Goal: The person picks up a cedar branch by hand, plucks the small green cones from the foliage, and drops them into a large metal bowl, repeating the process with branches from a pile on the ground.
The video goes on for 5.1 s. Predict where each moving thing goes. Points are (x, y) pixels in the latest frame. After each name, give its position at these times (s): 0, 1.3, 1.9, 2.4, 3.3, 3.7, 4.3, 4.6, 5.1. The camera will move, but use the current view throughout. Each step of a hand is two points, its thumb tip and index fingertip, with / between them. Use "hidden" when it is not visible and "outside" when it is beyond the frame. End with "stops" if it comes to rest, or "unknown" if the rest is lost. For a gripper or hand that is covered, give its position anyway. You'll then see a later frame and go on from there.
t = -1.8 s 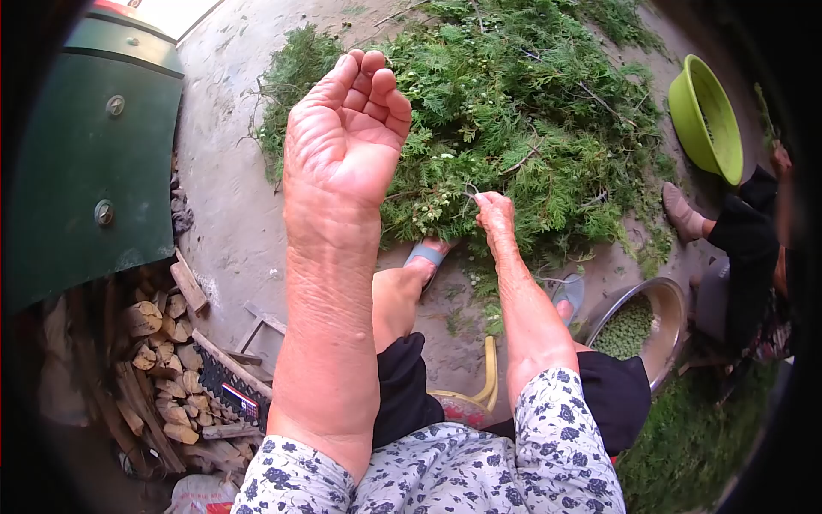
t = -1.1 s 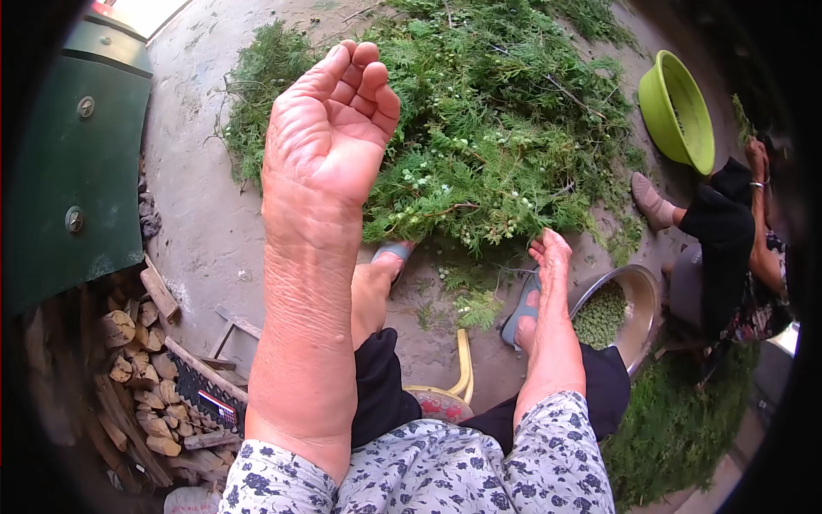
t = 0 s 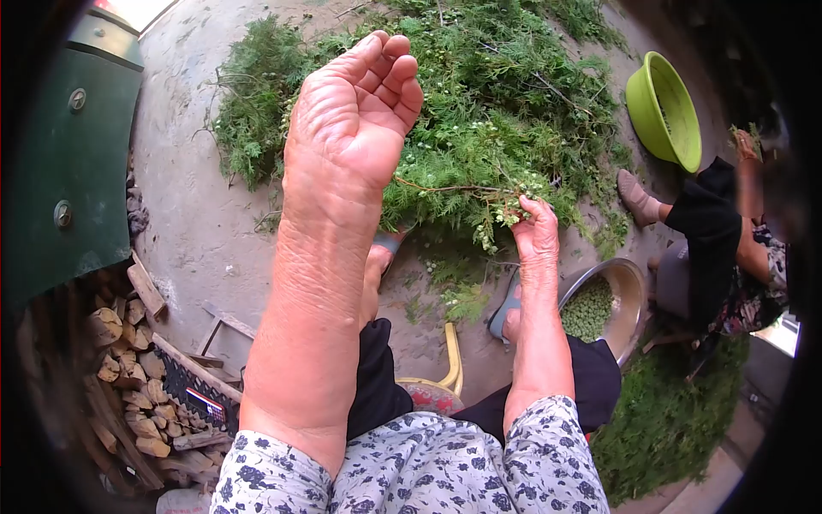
cedar branch with green cones: (498, 200) (651, 211) (603, 172) (601, 165) (618, 191) (611, 183) (622, 192) (615, 189) (621, 198)
left hand: (374, 38)/(381, 40) (635, 223)/(638, 199) (628, 185)/(623, 182) (621, 171)/(614, 176) (648, 224)/(630, 229) (645, 211)/(625, 218) (652, 226)/(640, 228) (644, 229)/(635, 220) (643, 234)/(639, 226)
right hand: (524, 198)/(528, 192) (668, 219)/(669, 204) (686, 227)/(674, 209) (657, 231)/(662, 219) (652, 231)/(655, 220) (655, 227)/(648, 213) (674, 220)/(661, 201) (662, 219)/(655, 214) (677, 219)/(652, 215)

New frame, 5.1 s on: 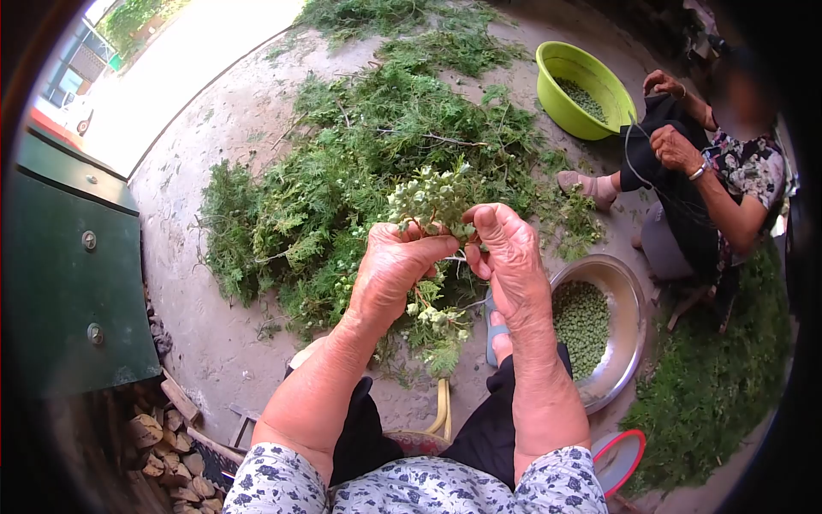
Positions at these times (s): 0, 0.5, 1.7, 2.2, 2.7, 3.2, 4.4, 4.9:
handful of small green cones: hidden hidden hidden hidden hidden (503, 231) (525, 234) (494, 264)
left hand: (455, 240)/(453, 235) (457, 242)/(452, 238) (452, 238)/(445, 230) (459, 243)/(459, 239) (460, 243)/(462, 234) (446, 236)/(433, 225) (457, 249)/(447, 234) (455, 245)/(447, 234)
right hand: (489, 207)/(475, 217) (486, 213)/(476, 223) (488, 214)/(483, 216) (466, 218)/(472, 214) (471, 215)/(466, 222) (517, 208)/(506, 211) (538, 202)/(525, 205) (493, 225)/(484, 223)

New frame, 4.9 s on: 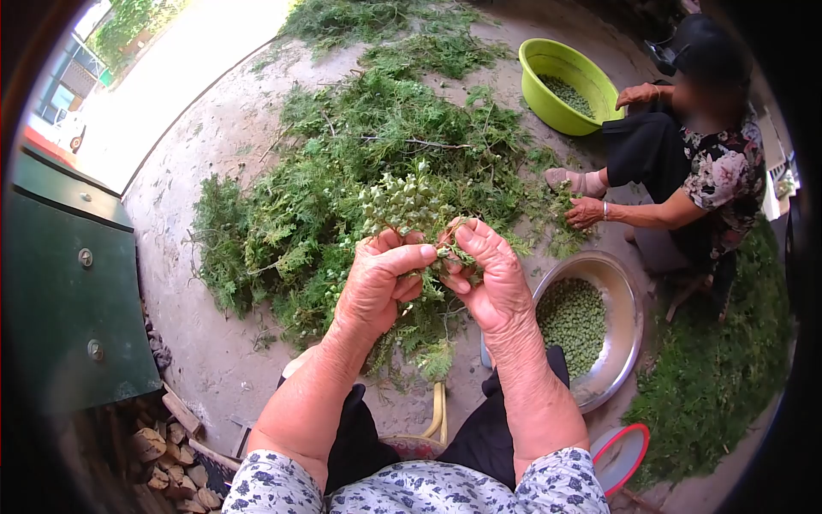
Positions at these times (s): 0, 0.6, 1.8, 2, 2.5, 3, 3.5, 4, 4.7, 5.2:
cedar branch with green cones: (411, 218) (397, 214) (402, 222) (402, 222) (385, 218) (393, 220) (386, 215) (427, 231) (415, 283) (387, 412)
handful of small green cones: (470, 267) hidden hidden hidden hidden hidden (521, 253) (612, 293) hidden hidden
left hand: (428, 251)/(421, 240) (427, 236)/(417, 237) (424, 238)/(413, 245) (425, 238)/(417, 247) (413, 225)/(411, 230) (423, 232)/(420, 236) (385, 199)/(398, 216) (423, 212)/(445, 220) (395, 230)/(426, 242) (369, 394)/(398, 417)
right hand: (467, 229)/(458, 227) (448, 238)/(449, 234) (457, 233)/(452, 226) (484, 220)/(479, 219) (447, 240)/(446, 232) (439, 244)/(438, 236) (528, 222)/(518, 221) (633, 286)/(623, 282) (608, 263)/(600, 256) (474, 411)/(455, 403)

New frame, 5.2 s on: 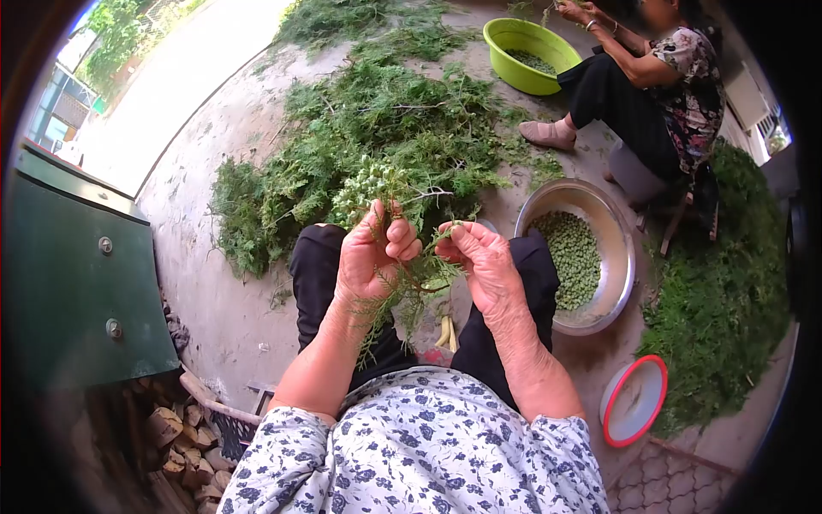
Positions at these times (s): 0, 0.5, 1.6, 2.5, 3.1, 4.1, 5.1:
cedar branch with green cones: (385, 225) (397, 264) (388, 274) (419, 262) (425, 266) (426, 274) (436, 269)
left hand: (370, 200)/(392, 210) (390, 255)/(409, 264) (374, 236)/(379, 261) (422, 266)/(424, 255) (441, 282)/(434, 265) (430, 281)/(428, 273) (435, 277)/(438, 273)
right hand: (457, 228)/(442, 231) (462, 258)/(460, 255) (610, 264)/(620, 253) (428, 327)/(426, 317) (448, 270)/(445, 272) (483, 268)/(493, 257) (438, 281)/(446, 261)

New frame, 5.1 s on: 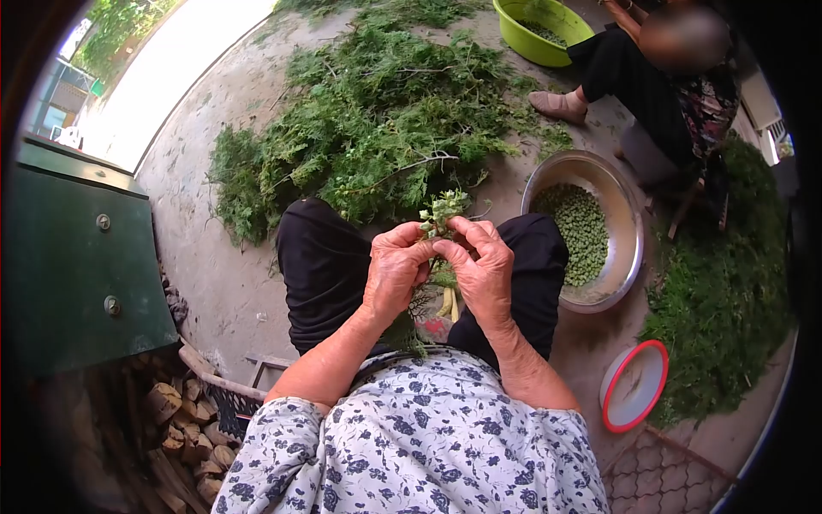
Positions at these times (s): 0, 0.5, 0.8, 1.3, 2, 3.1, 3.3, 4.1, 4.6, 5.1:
cedar branch with green cones: (439, 231) (440, 241) (439, 237) (452, 262) (448, 293) (446, 274) (443, 273) (450, 255) (451, 257) (473, 283)
left hand: (439, 239)/(441, 235) (436, 236)/(438, 237) (429, 230)/(432, 230) (453, 255)/(459, 251) (462, 266)/(459, 275) (451, 259)/(454, 260) (449, 254)/(454, 256) (449, 244)/(453, 260) (454, 240)/(461, 242) (481, 263)/(476, 262)
right hand: (441, 243)/(450, 222) (503, 215)/(496, 215) (613, 228)/(623, 212) (476, 251)/(483, 215) (448, 262)/(466, 240) (488, 221)/(466, 235) (469, 241)/(462, 230) (504, 232)/(494, 228) (624, 240)/(634, 234) (473, 258)/(477, 228)

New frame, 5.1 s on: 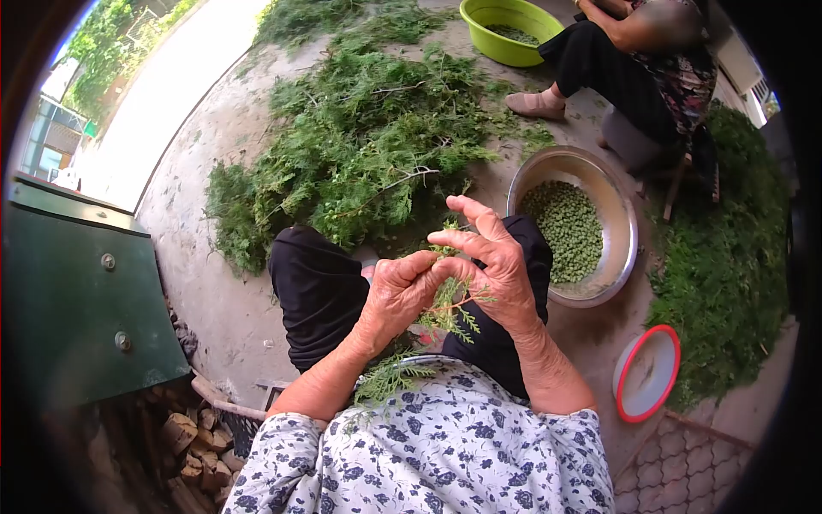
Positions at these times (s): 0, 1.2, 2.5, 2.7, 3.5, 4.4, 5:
cedar branch with green cones: (443, 289) (409, 280) (463, 262) (464, 265) (459, 268) (450, 284) (454, 290)
left hand: (449, 269)/(447, 269) (422, 266)/(423, 278) (468, 258)/(465, 260) (468, 263)/(467, 263) (467, 258)/(465, 260) (458, 259)/(454, 258) (466, 271)/(466, 269)
right hand: (439, 265)/(439, 237) (440, 280)/(446, 263) (570, 221)/(571, 213) (506, 237)/(506, 219) (543, 236)/(549, 223) (461, 243)/(471, 234) (478, 229)/(472, 247)

